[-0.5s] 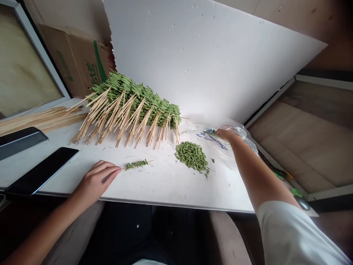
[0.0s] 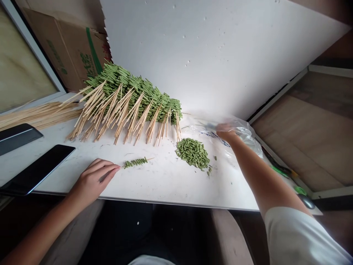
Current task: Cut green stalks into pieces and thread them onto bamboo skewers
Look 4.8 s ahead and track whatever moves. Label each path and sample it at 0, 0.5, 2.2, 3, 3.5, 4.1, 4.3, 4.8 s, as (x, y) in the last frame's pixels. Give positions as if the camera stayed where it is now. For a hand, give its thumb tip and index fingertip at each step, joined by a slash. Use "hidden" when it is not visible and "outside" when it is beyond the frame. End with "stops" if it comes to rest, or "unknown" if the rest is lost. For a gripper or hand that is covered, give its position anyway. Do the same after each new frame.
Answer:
bamboo skewer partly threaded with green pieces: (133, 163) (132, 163) (130, 171) (130, 171) (130, 171) (130, 171) (130, 171) hidden
long green stalk: hidden (224, 131) (258, 115) (131, 165) (135, 179) (147, 174) stops

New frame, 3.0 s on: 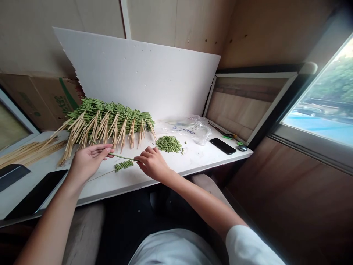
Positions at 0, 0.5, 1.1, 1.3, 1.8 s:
long green stalk: (122, 157) (128, 169) (136, 161) stops
left hand: (112, 149)/(112, 146) (118, 156)/(114, 156) (133, 162)/(134, 163) stops
right hand: (136, 161)/(134, 159) (143, 164)/(143, 163) (145, 162)/(146, 157) (147, 160)/(147, 158) (148, 160)/(148, 155)

